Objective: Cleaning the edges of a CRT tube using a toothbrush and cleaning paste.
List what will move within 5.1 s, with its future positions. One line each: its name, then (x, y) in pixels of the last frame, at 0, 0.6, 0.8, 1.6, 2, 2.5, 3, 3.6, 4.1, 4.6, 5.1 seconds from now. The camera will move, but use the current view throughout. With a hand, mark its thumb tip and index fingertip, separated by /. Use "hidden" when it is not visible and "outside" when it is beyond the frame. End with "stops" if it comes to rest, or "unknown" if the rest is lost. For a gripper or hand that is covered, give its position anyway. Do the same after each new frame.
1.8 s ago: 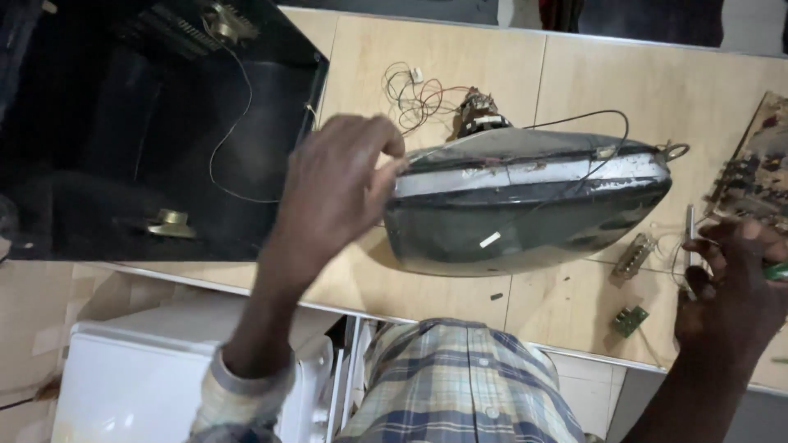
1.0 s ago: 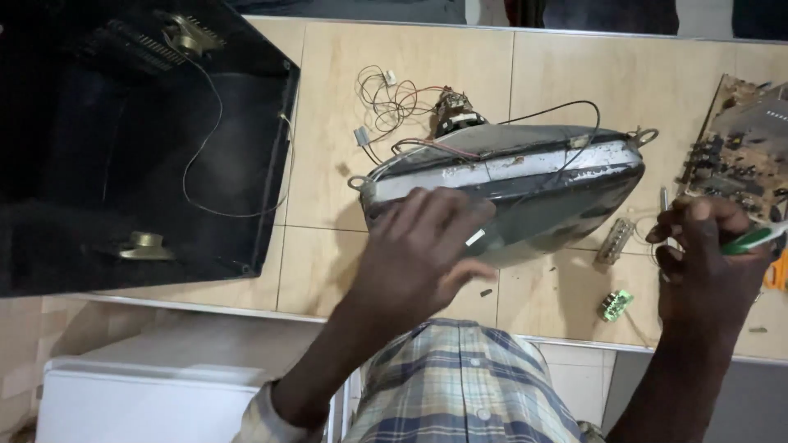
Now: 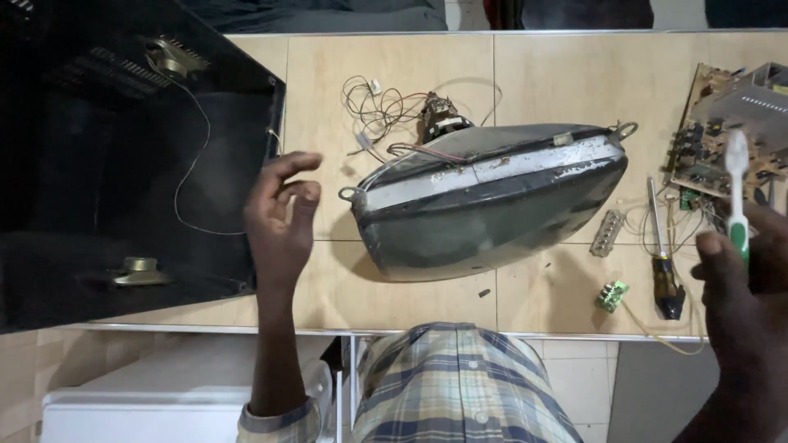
white and green toothbrush: (737, 207) (499, 191) (519, 177) (532, 184) (523, 209) (637, 173) (644, 170) (669, 176) (686, 169) (690, 147) (714, 127)
left hand: (315, 179)/(316, 160) (364, 168)/(393, 166) (352, 169)/(390, 169) (352, 167)/(389, 167) (355, 165)/(391, 168) (360, 164)/(392, 170) (368, 163)/(394, 170) (380, 164)/(400, 170) (372, 156)/(391, 161) (376, 156)/(388, 147) (382, 162)/(390, 147)
right hand: (709, 234)/(726, 210) (531, 214)/(523, 191) (532, 201)/(527, 180) (526, 222)/(518, 203) (545, 239)/(535, 214) (641, 184)/(636, 170) (648, 197)/(649, 174) (692, 192)/(679, 180) (682, 173)/(677, 162) (696, 150)/(693, 138) (721, 132)/(707, 127)

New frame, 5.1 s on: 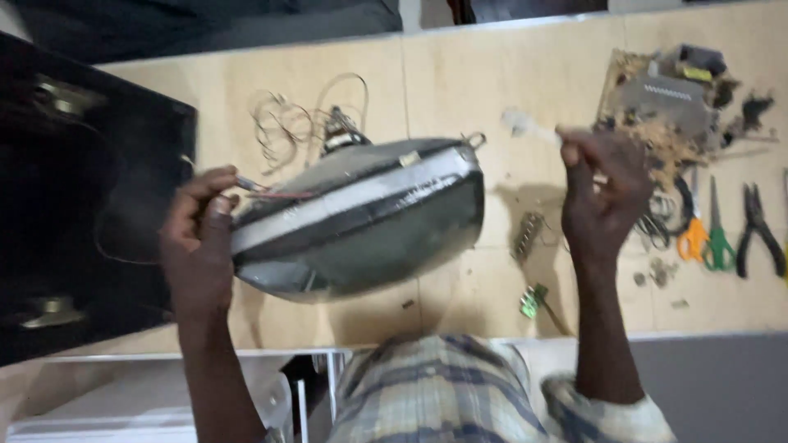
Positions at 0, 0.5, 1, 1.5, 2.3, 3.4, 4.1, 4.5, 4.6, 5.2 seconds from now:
grey CRT picture tube with attached wires: (359, 217) (365, 215) (352, 222) (333, 221) (315, 219) (322, 220) (319, 230) stops
white and green toothbrush: (554, 138) (552, 142) (498, 163) (476, 142) (368, 200) (279, 223) (208, 238) (176, 244) (227, 238) (194, 242)
left hand: (224, 200)/(232, 184) (230, 202)/(240, 183) (227, 203)/(237, 186) (208, 199)/(211, 185) (181, 200)/(205, 185) (200, 249)/(205, 235) (222, 265)/(220, 260) (217, 283)/(214, 274) (216, 285)/(216, 276) (230, 289)/(226, 280)
right hand: (557, 144)/(551, 138) (550, 162)/(543, 155) (523, 165)/(521, 151) (468, 148)/(470, 140) (373, 209)/(372, 186) (296, 230)/(290, 211) (227, 230)/(222, 223) (184, 256)/(184, 244) (228, 242)/(228, 232) (216, 253)/(227, 274)

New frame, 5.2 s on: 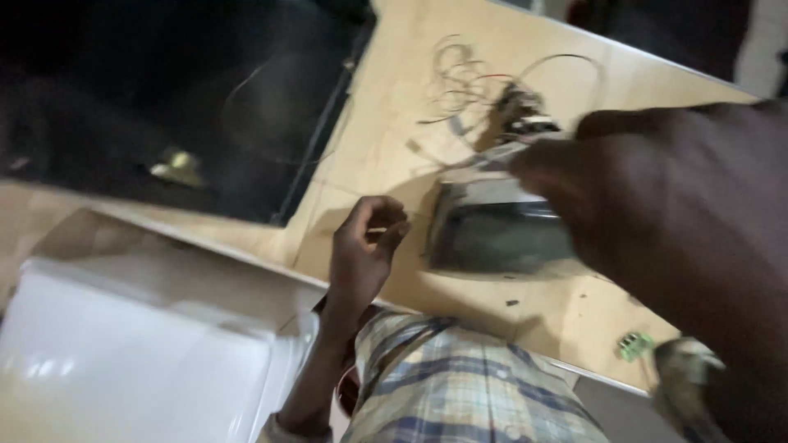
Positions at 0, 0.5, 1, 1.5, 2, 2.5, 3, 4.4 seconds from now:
grey CRT picture tube with attached wires: (566, 207) (566, 207) (566, 207) (566, 207) (590, 196) (595, 202) (595, 207) (594, 197)
white and green toothbrush: (507, 165) (564, 198) (597, 195) (647, 174) (737, 219) outside outside outside
left hand: (411, 220)/(401, 209) (374, 224)/(371, 212) (401, 218)/(396, 207) (430, 169)/(430, 155) (469, 169)/(473, 158) (471, 167)/(471, 166) (473, 172)/(473, 168) (637, 242)/(593, 159)
right hand: (535, 187)/(534, 213) (649, 242)/(603, 201) (602, 221)/(584, 200) (667, 194)/(651, 177) (738, 249)/(728, 243) outside outside outside

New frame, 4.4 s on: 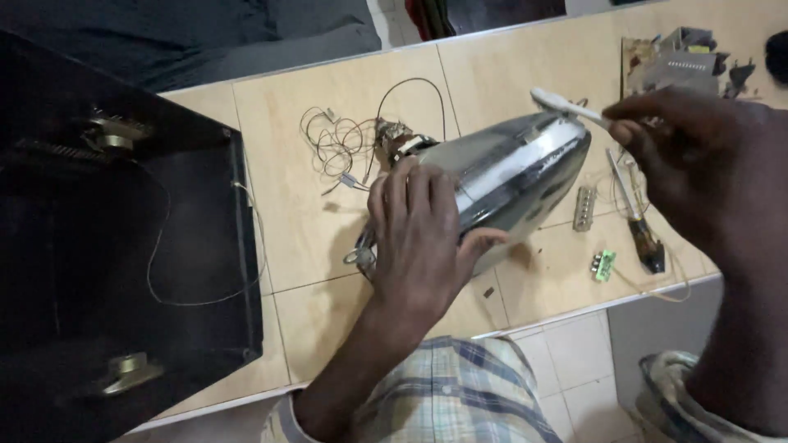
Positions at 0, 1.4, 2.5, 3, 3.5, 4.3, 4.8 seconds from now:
white and green toothbrush: (597, 118) (500, 177) (427, 207) (460, 206) (490, 199) (472, 150) (476, 128)
left hand: (514, 234)/(450, 182) (469, 241)/(445, 213) (444, 256)/(410, 237) (428, 254)/(406, 231) (432, 254)/(404, 232) (429, 260)/(400, 237) (431, 257)/(409, 237)
right hand: (616, 121)/(613, 111) (534, 149)/(508, 147) (448, 184)/(428, 181) (502, 172)/(460, 170) (531, 184)/(512, 175) (496, 129)/(483, 130) (509, 154)/(478, 135)

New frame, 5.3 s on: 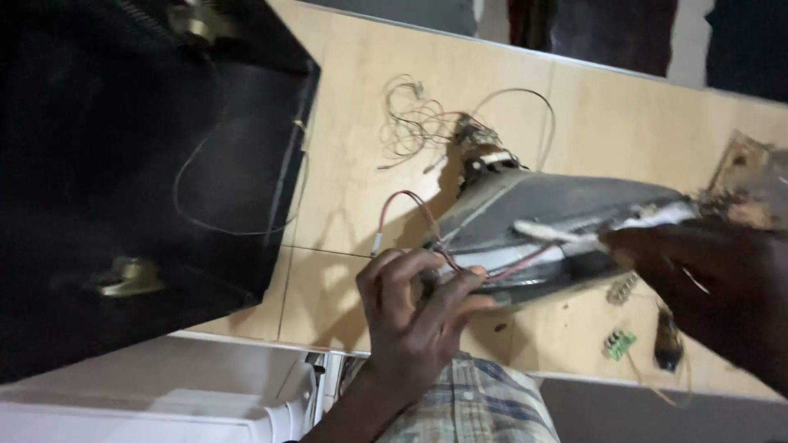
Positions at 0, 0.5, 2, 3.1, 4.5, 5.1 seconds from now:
grey CRT picture tube with attached wires: (548, 240) (540, 239) (531, 255) (536, 241) (533, 247) (533, 247)
white and green toothbrush: (585, 239) (650, 190) (745, 254) (721, 193) (654, 254) (473, 323)
left hand: (496, 301)/(481, 270) (491, 304)/(476, 271) (475, 271)/(480, 202) (492, 272)/(476, 192) (427, 355)/(404, 264) (357, 374)/(373, 271)
right hand: (640, 235)/(611, 227) (702, 198)/(669, 200) (733, 251)/(729, 243) (744, 194)/(723, 200) (687, 275)/(692, 252) (503, 349)/(491, 325)

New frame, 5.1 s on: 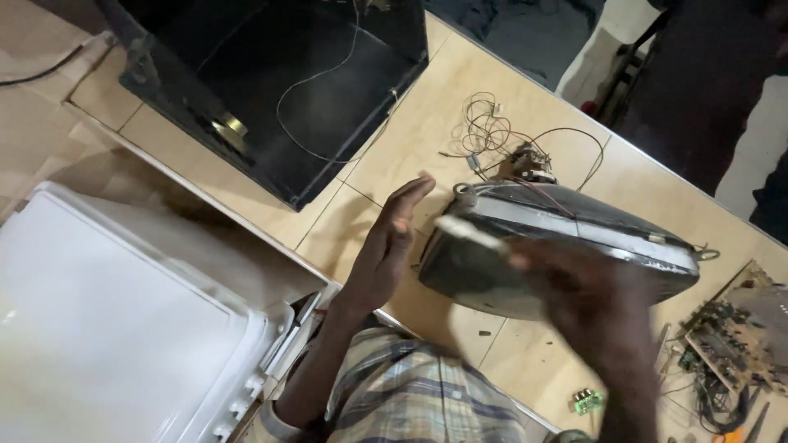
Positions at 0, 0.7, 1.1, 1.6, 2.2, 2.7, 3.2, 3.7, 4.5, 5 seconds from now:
grey CRT picture tube with attached wires: (554, 252) (554, 252) (554, 252) (554, 252) (521, 254) (522, 259) (516, 254) (519, 252) (523, 261) (566, 259)
white and green toothbrush: (495, 244) (445, 198) (403, 234) (406, 240) (417, 251) (415, 282) (402, 268) (425, 276) (393, 275) (459, 276)
left hand: (402, 224)/(433, 182) (396, 251)/(412, 256) (394, 244)/(412, 273) (399, 242)/(400, 278) (411, 253)/(417, 288) (414, 281)/(412, 295) (403, 294)/(411, 297) (404, 306)/(413, 306) (416, 308)/(415, 298) (457, 288)/(489, 291)
right hand: (511, 270)/(508, 251) (473, 241)/(444, 214) (502, 277)/(505, 276) (706, 241)/(686, 261) (591, 214)/(581, 213) (611, 211)/(597, 210) (601, 210)/(588, 210) (600, 220)/(591, 216) (618, 226)/(603, 221) (492, 317)/(492, 295)

